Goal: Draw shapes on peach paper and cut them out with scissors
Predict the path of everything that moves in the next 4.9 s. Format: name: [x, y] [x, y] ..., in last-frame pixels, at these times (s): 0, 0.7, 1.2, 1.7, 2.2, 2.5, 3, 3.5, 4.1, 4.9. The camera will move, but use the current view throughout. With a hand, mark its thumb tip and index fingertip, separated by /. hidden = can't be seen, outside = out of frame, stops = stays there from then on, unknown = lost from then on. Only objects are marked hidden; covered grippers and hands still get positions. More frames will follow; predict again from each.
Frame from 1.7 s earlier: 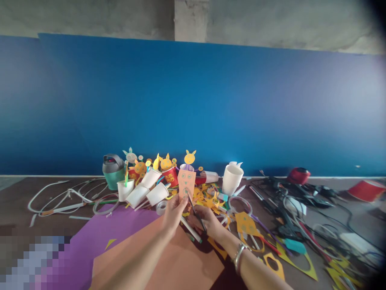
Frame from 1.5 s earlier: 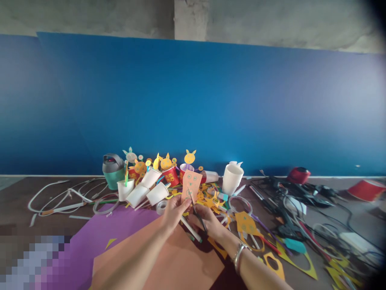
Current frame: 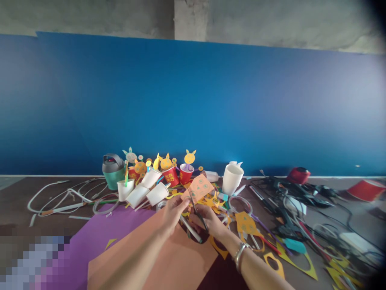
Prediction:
peach paper piece with drawn shapes: [200, 188] [202, 191] [202, 192] [202, 194] [203, 194] [203, 197] [203, 199] [203, 203] [202, 203] [201, 197]
right hand: [189, 217]/[193, 219] [190, 217]/[196, 220] [189, 217]/[195, 220] [189, 218]/[194, 222] [189, 218]/[196, 222] [189, 218]/[194, 222] [190, 219]/[197, 227] [190, 216]/[191, 218] [190, 217]/[191, 217] [186, 215]/[185, 221]

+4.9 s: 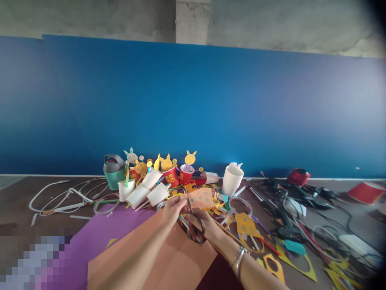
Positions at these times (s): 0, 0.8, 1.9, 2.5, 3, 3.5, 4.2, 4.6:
peach paper piece with drawn shapes: [201, 198] [208, 206] stops
right hand: [186, 215]/[185, 221] [186, 216]/[188, 216] [188, 217]/[190, 218] stops

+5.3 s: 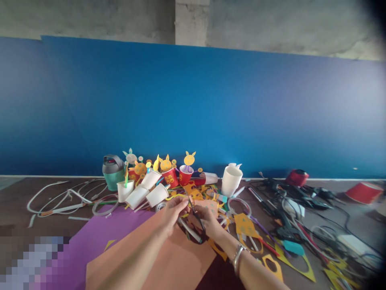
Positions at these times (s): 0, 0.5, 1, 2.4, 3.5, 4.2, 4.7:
scissors: [194, 215] [194, 216] [194, 214] [194, 214] [213, 204] [223, 202] [203, 214]
peach paper piece with drawn shapes: [207, 206] [207, 206] [207, 206] [207, 206] [207, 206] [205, 206] [188, 188]
left hand: [188, 200]/[187, 205] [189, 202]/[187, 206] [187, 201]/[186, 204] [187, 202]/[186, 205] [183, 208]/[184, 212] [193, 205]/[189, 207] [182, 195]/[179, 200]
right hand: [187, 218]/[191, 219] [187, 218]/[191, 219] [187, 218]/[191, 221] [187, 219]/[190, 221] [217, 207]/[211, 197] [212, 199]/[212, 190] [195, 221]/[194, 216]

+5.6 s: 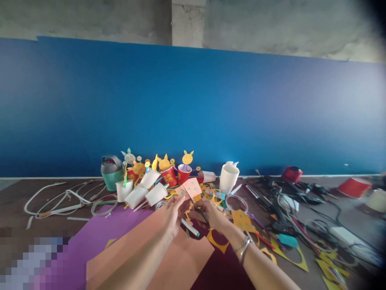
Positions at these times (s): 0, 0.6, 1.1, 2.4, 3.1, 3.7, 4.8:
scissors: [197, 208] [198, 205] [204, 198] [196, 209] stops
small peach paper scrap: hidden [184, 194] [191, 199] [188, 194] [188, 194] [187, 196] [186, 198]
left hand: [186, 197]/[181, 203] [188, 198]/[183, 203] [194, 203]/[195, 202] [188, 199]/[188, 203] [187, 198]/[186, 204] [186, 198]/[185, 201] [185, 196]/[185, 197]
right hand: [190, 214]/[195, 218] [191, 211]/[192, 214] [197, 199]/[197, 202] [188, 211]/[191, 212] [189, 210]/[191, 213] [188, 211]/[192, 215] [187, 212]/[192, 217]

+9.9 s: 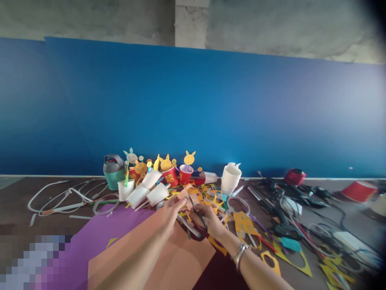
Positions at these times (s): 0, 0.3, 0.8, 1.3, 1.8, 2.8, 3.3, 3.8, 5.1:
small peach paper scrap: [185, 195] [186, 195] [188, 196] [188, 196] [189, 196] [190, 197] [190, 198] [191, 199] [193, 201]

